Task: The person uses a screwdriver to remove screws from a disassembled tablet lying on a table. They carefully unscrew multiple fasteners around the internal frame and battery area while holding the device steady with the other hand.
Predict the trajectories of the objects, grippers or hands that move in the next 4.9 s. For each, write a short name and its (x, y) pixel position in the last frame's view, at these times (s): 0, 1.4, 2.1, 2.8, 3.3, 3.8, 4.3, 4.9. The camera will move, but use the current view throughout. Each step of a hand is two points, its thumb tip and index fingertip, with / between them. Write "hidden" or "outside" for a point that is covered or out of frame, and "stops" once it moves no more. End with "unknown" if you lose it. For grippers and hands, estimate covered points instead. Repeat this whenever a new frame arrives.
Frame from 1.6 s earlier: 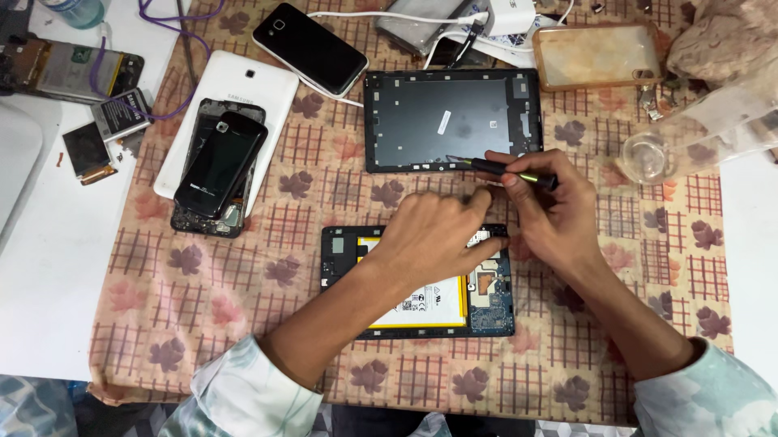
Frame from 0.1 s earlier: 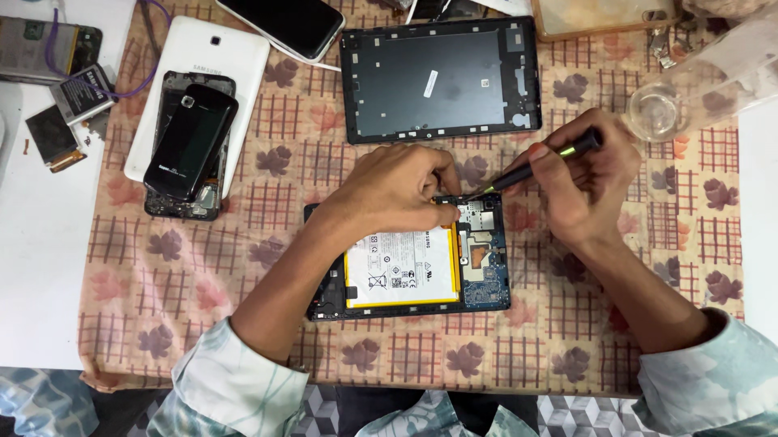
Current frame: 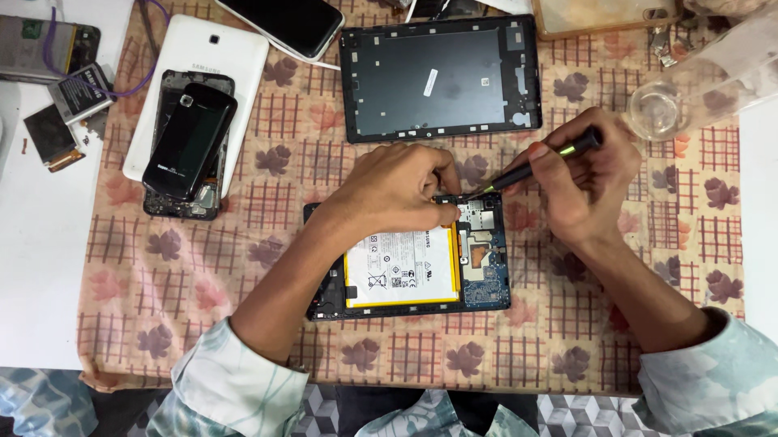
left hand: (447, 219)/(444, 199) (447, 220)/(445, 200) (460, 200)/(451, 196) (458, 202)/(449, 200) (452, 193)/(449, 196) (447, 208)/(450, 199) stops
right hand: (552, 141)/(552, 156) (545, 141)/(546, 155) (543, 145)/(542, 157) (549, 149)/(552, 156) (543, 142)/(547, 159) (543, 144)/(551, 152) (543, 146)/(545, 157) (533, 160)/(544, 156)

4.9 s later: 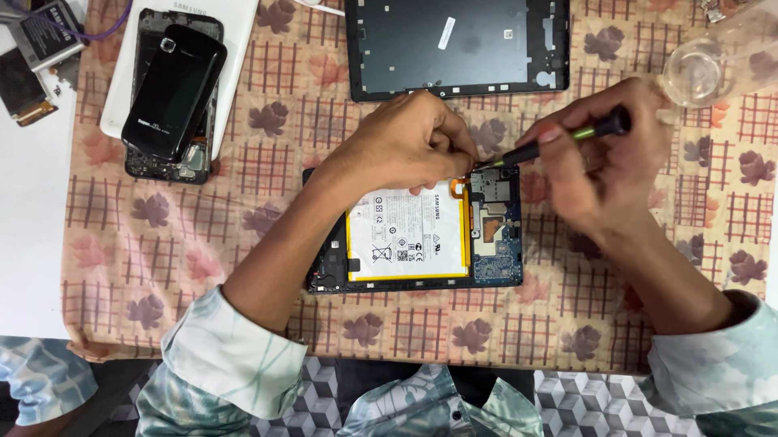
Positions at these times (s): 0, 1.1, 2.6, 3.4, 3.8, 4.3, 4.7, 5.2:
black and green screwdriver: (554, 142) (504, 141) (512, 131) (518, 130) (509, 126) stops
right hand: (561, 122)/(574, 118) (482, 163)/(497, 113) (498, 154)/(560, 82) (499, 155)/(534, 94) (489, 165)/(567, 71) (491, 147)/(559, 85) (492, 152)/(551, 88) (484, 165)/(551, 90)

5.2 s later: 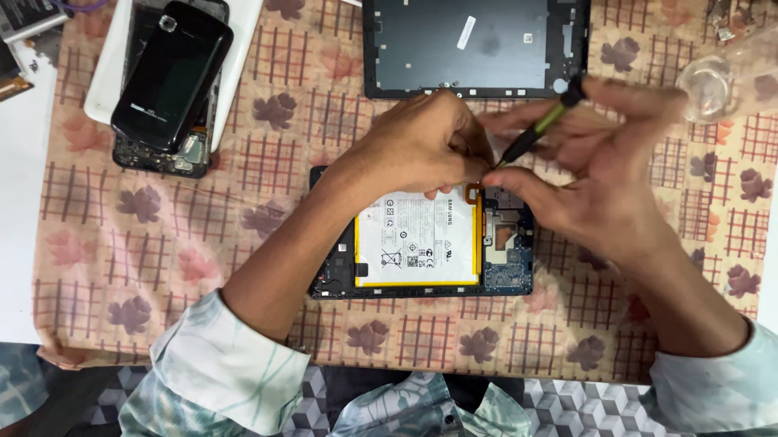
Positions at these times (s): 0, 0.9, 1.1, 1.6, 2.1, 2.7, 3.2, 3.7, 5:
black and green screwdriver: (536, 129) (538, 126) (535, 131) (533, 129) (549, 135) (542, 129) (537, 129) (528, 135) (576, 117)
left hand: (482, 177)/(477, 169) (475, 174)/(475, 160) (485, 170)/(478, 166) (474, 173)/(482, 172) (480, 170)/(485, 168) (476, 173)/(480, 170) (482, 175)/(488, 170) (472, 178)/(481, 170) (474, 200)/(477, 170)
right hand: (505, 168)/(592, 95) (511, 154)/(579, 90) (541, 139)/(582, 88) (520, 155)/(590, 91) (538, 159)/(608, 104) (517, 155)/(601, 86) (532, 150)/(592, 87) (508, 160)/(582, 104) (539, 128)/(650, 83)

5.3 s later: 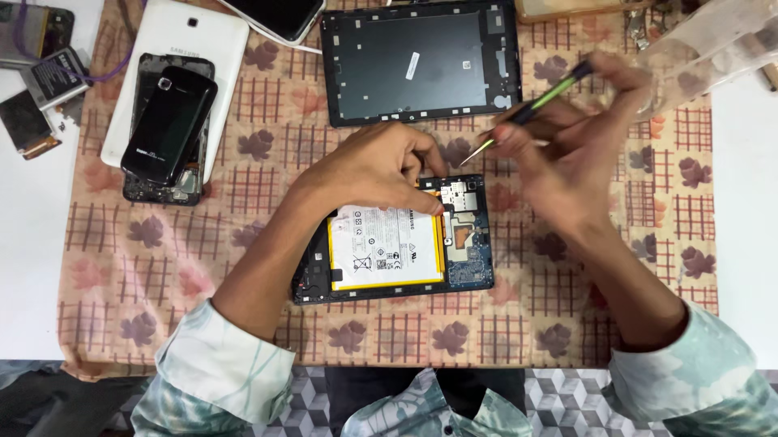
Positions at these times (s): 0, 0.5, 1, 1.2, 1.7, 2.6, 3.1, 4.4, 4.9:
black and green screwdriver: (531, 109) (494, 129) (464, 148) (453, 160) (453, 149) (476, 142) (548, 91) (483, 132) (463, 140)
left hand: (433, 214)/(435, 182) (432, 211)/(433, 180) (426, 214)/(426, 180) (428, 214)/(424, 183) (426, 215)/(429, 182) (422, 212)/(431, 178) (437, 191)/(435, 175) (429, 189)/(425, 185) (430, 186)/(428, 186)
right hand: (510, 116)/(594, 59) (474, 150)/(534, 100) (458, 171)/(486, 114) (453, 167)/(480, 131) (454, 162)/(476, 116) (472, 152)/(512, 111) (528, 96)/(592, 60) (479, 138)/(479, 121) (459, 155)/(463, 134)

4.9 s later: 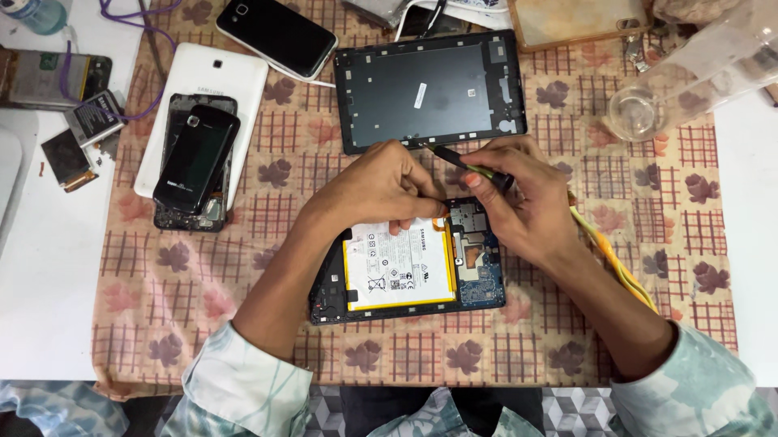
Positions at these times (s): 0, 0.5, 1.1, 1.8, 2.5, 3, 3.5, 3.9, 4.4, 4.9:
black and green screwdriver: (469, 166) (473, 166) (474, 154) (470, 158) (489, 152) stops
left hand: (440, 211)/(438, 210) (352, 120)/(350, 138) (376, 118)/(381, 104) (373, 120)/(383, 112) (416, 168)/(410, 133) (413, 159)/(413, 140) (415, 158)/(413, 140) (359, 127)/(402, 116) (405, 146)/(414, 117) (413, 153)/(415, 147)
right hand: (466, 180)/(469, 160) (470, 179)/(471, 159) (479, 168)/(473, 150) (475, 172)/(472, 153) (502, 154)/(494, 141) (504, 157)/(494, 146) (505, 159)/(495, 146) stops

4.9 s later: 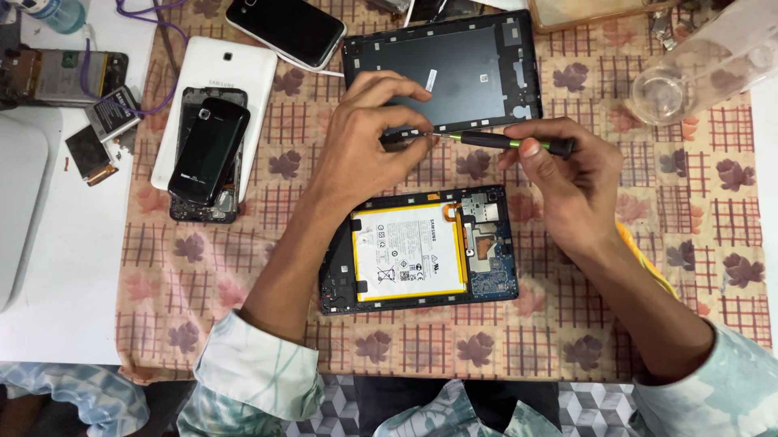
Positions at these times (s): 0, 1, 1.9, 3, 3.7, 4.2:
black and green screwdriver: (504, 142) (510, 140) (504, 146) (541, 141) (562, 130) (540, 155)
left hand: (424, 142)/(425, 136) (422, 143)/(420, 137) (430, 150)/(425, 142) (458, 163)/(458, 157) (468, 191)/(468, 145) (484, 222)/(476, 186)
right hand: (524, 144)/(513, 134) (534, 139)/(520, 137) (526, 143)/(515, 141) (507, 150)/(582, 113) (523, 149)/(591, 91) (527, 186)/(540, 101)

